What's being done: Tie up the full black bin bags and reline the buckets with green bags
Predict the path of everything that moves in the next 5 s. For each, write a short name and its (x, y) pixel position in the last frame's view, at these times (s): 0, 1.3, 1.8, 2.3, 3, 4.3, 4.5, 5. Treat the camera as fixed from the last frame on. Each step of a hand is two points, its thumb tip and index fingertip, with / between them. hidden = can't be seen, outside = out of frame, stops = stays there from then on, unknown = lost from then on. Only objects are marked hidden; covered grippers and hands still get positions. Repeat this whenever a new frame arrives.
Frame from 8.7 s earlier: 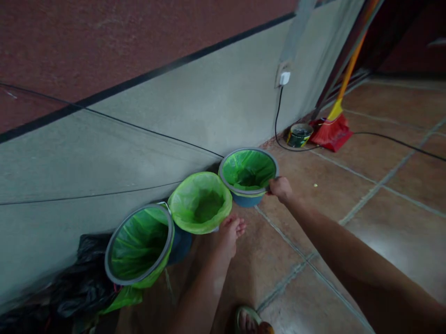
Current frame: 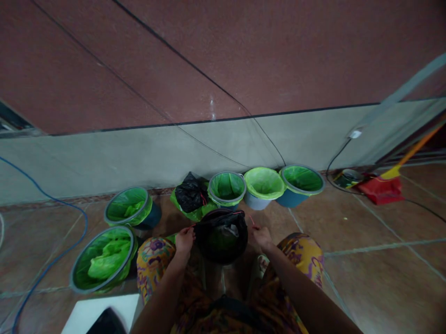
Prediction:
black bin bag with red drawstring: (222, 234) (223, 242) (224, 238) (224, 243) stops
left hand: (194, 226)/(195, 230) (221, 229)/(224, 222) (217, 227)/(220, 231) (226, 225)/(225, 232) (224, 222)/(227, 230) (220, 226)/(223, 227) (217, 227)/(221, 229) (219, 236)/(220, 241)
right hand: (250, 228)/(248, 230) (220, 218)/(221, 223) (232, 223)/(233, 219) (217, 226)/(217, 229) (227, 227)/(226, 227) (225, 228)/(221, 228) (227, 221)/(224, 224) (239, 229)/(236, 231)

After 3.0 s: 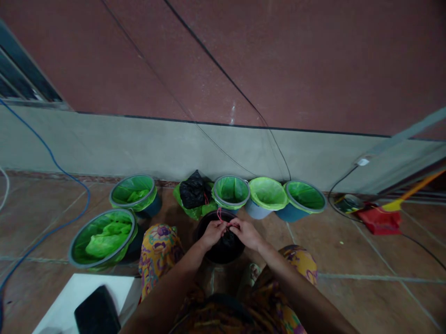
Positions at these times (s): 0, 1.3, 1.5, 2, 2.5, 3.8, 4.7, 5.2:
left hand: (229, 222)/(229, 230) (224, 225)/(226, 227) (220, 226)/(223, 229) (219, 235)/(220, 240) (222, 228)/(219, 233) (225, 231)/(229, 234) (221, 227)/(223, 233) (222, 226)/(221, 232)
right hand: (231, 228)/(228, 227) (228, 228)/(224, 227) (231, 221)/(227, 224) (240, 232)/(236, 234) (233, 223)/(234, 228) (223, 237)/(222, 231) (226, 235)/(221, 230) (223, 241)/(222, 241)

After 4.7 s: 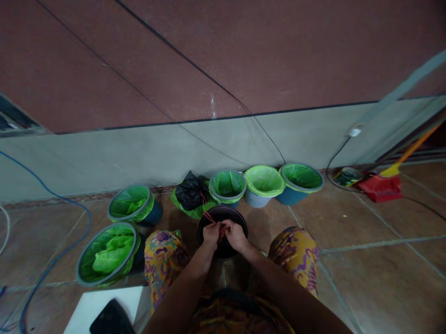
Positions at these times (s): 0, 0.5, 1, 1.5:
left hand: (220, 223)/(223, 229) (221, 222)/(221, 228) (224, 238)/(224, 232) (224, 238)/(225, 233)
right hand: (226, 230)/(220, 226) (224, 236)/(222, 237) stops

